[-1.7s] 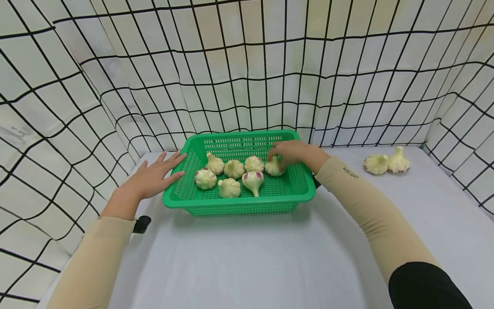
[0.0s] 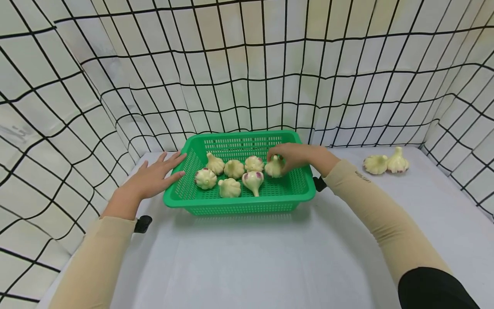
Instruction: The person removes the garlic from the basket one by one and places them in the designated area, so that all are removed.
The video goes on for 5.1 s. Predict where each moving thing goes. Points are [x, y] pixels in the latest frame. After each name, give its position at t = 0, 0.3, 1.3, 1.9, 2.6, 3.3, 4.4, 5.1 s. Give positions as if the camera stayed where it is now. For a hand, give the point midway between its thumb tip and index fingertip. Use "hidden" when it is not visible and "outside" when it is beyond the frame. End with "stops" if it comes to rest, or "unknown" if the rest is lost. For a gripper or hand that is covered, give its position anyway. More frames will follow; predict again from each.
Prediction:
cream garlic bulb: [275, 167] [275, 164] [287, 156] [306, 152] [334, 150] [359, 151] [395, 152] [414, 157]
right hand: [265, 169] [266, 166] [277, 158] [297, 154] [324, 151] [348, 151] [381, 152] [400, 155]

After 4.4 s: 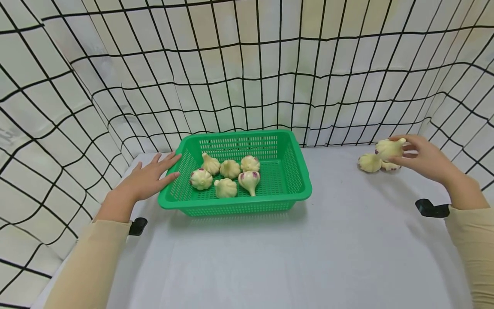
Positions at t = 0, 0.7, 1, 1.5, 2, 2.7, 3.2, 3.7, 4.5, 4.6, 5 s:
cream garlic bulb: [389, 150] [407, 154] [416, 157] [421, 163] [424, 166] [420, 164] hidden hidden [417, 163] stops
right hand: [375, 150] [394, 153] [404, 156] [412, 160] stops

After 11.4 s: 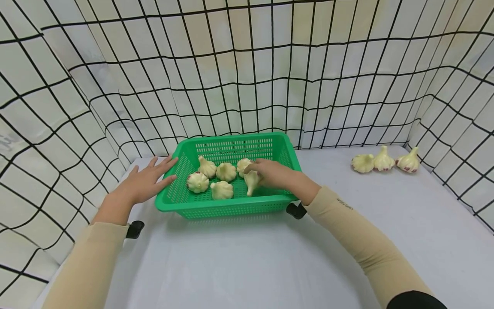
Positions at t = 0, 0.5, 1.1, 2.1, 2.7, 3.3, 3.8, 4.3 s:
purple-streaked garlic bulb: [252, 180] [257, 179] [263, 170] [283, 161] [300, 159] [328, 159] [340, 164] [350, 168]
right hand: [243, 179] [247, 178] [253, 171] [276, 162] [294, 157] [320, 155] [332, 161] [342, 165]

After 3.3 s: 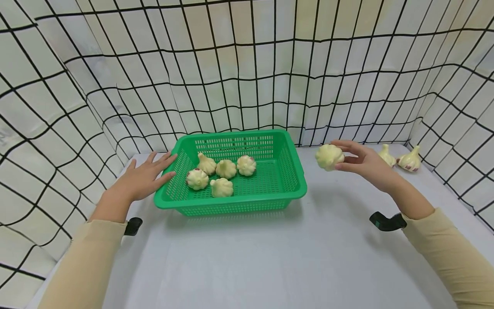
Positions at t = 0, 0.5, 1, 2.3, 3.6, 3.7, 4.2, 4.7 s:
purple-streaked garlic bulb: [330, 157] [342, 163] [352, 167] [369, 178] [372, 182] stops
right hand: [321, 153] [334, 159] [343, 163] [361, 176] [366, 180] [367, 180] [369, 179] [371, 180]

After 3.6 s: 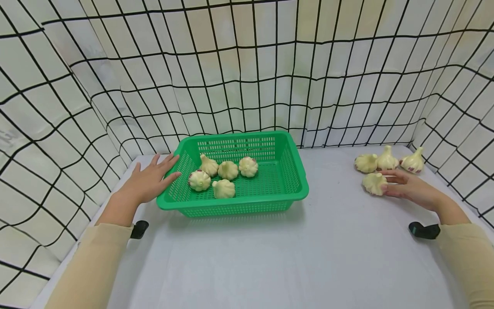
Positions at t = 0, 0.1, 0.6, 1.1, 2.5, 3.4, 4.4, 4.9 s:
right hand: [368, 181] [369, 181] [372, 180] [374, 182] [335, 159] [277, 167] [241, 174] [229, 177]

